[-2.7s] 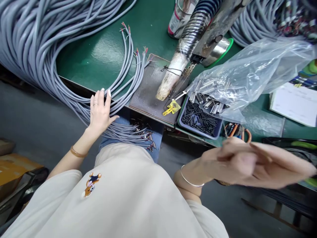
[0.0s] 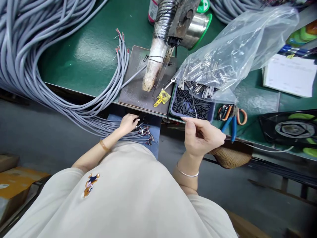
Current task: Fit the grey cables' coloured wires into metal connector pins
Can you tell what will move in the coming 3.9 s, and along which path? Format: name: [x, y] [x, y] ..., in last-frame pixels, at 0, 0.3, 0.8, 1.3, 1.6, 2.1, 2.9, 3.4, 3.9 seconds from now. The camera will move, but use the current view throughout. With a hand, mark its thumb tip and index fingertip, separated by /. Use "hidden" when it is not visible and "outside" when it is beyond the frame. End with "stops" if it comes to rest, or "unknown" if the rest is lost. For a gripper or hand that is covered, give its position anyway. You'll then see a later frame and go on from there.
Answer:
grey cable with coloured wires: hidden [132, 124] [152, 113] [145, 117] [142, 113] [142, 115] [144, 115] stops
left hand: [139, 119]/[139, 119] [144, 120]/[142, 117] [153, 119]/[158, 115] [152, 121]/[150, 114] [147, 112]/[147, 118] [148, 112]/[147, 119] [149, 113]/[148, 112] [150, 115]/[148, 118] [150, 115]/[148, 118]
right hand: [187, 120]/[180, 119] [188, 121]/[182, 120] [187, 109]/[179, 111] [154, 112]/[154, 115] [155, 112]/[152, 114] [156, 111]/[154, 113] [163, 110]/[160, 113] [155, 111]/[155, 113] [153, 111]/[154, 113]

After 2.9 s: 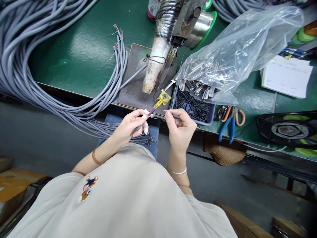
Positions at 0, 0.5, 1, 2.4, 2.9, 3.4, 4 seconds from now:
grey cable with coloured wires: [145, 118] [146, 119] [146, 120] [147, 119] [143, 121] [143, 122] [136, 117]
left hand: [150, 117]/[149, 115] [152, 119]/[149, 121] [152, 119]/[149, 121] [152, 120]/[149, 120] [150, 120]/[146, 120] [151, 122]/[147, 122] [143, 117]/[138, 117]
right hand: [164, 113]/[161, 116] [156, 114]/[156, 116] [154, 114]/[154, 116] [155, 118]/[155, 120] [160, 115]/[158, 120] [150, 120]/[150, 125] [173, 88]/[167, 84]

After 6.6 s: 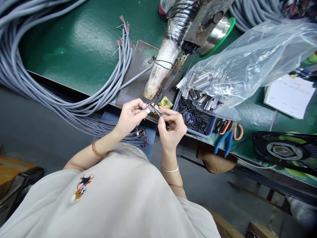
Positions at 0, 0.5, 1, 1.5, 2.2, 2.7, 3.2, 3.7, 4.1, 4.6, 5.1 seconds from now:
right hand: [160, 117]/[161, 122] [159, 116]/[159, 120] [159, 117]/[159, 121] [157, 117]/[157, 120] [156, 117]/[156, 119] [157, 115]/[157, 118] [154, 117]/[155, 121] [157, 115]/[157, 119] [155, 114]/[156, 119] [156, 114]/[156, 118] [153, 115]/[153, 119]

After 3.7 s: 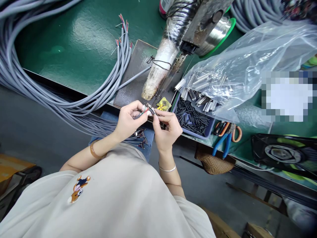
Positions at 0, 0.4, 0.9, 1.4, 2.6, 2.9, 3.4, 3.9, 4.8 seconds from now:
grey cable with coloured wires: [139, 114] [139, 112] [139, 111] [139, 112] [138, 126] [139, 127] stops
metal connector: [151, 110] [152, 109] [152, 108] [151, 109] [148, 125] [151, 128] [151, 129] [151, 128] [151, 133]
left hand: [151, 114]/[145, 115] [149, 110]/[143, 113] [149, 108]/[143, 112] [147, 109]/[143, 113] [147, 130]/[145, 124] [148, 130]/[145, 125] [150, 131]/[148, 126] [148, 132]/[147, 125] [148, 131]/[146, 128]
right hand: [155, 116]/[155, 120] [153, 115]/[154, 120] [153, 115]/[154, 119] [151, 116]/[151, 119] [148, 130]/[143, 122] [154, 127]/[153, 114] [151, 126]/[150, 127] [153, 125]/[151, 127] [159, 126]/[157, 118]

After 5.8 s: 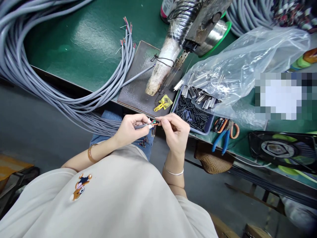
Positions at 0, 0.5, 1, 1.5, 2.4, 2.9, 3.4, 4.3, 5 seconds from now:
grey cable with coloured wires: [144, 125] [144, 124] [136, 137] [137, 134] [141, 136] [140, 133] [141, 131] [142, 126] [142, 128]
metal connector: [154, 130] [156, 131] [149, 141] [151, 139] [148, 141] [147, 140] [150, 137] [153, 129] [155, 119]
thin silver wire: hidden hidden [177, 114] [194, 114] [178, 112] [178, 111] hidden hidden hidden
left hand: [151, 129]/[149, 128] [153, 127]/[151, 130] [142, 140]/[144, 142] [143, 137]/[143, 138] [146, 137]/[150, 140] [147, 134]/[151, 137] [150, 134]/[149, 133] [152, 126]/[150, 129] [152, 131]/[152, 132]
right hand: [161, 118]/[154, 120] [160, 123]/[157, 123] [158, 132]/[154, 131] [168, 146]/[160, 133] [152, 139]/[148, 137] [151, 138]/[147, 135] [153, 129]/[152, 133] [157, 127]/[155, 128] [159, 120]/[156, 115]

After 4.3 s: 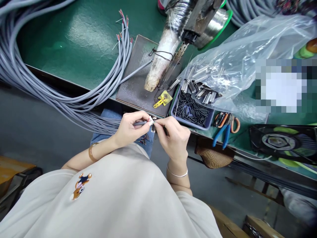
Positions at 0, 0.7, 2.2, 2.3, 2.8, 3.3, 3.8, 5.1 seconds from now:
grey cable with coloured wires: [142, 123] [142, 124] [143, 102] [142, 102] [142, 101] [142, 104] [143, 102] [143, 101]
metal connector: [153, 126] [154, 116] [154, 99] stops
left hand: [152, 122]/[150, 126] [152, 127]/[152, 128] [151, 103]/[146, 104] [151, 102]/[147, 104] [150, 103]/[146, 104] [150, 106]/[146, 106] [151, 104]/[147, 104] [150, 102]/[147, 103]
right hand: [157, 123]/[155, 124] [159, 117]/[156, 111] [158, 108]/[157, 111] [158, 107]/[157, 110] [156, 107]/[156, 110] [157, 109]/[157, 111] [157, 106]/[157, 108] [159, 107]/[158, 108]

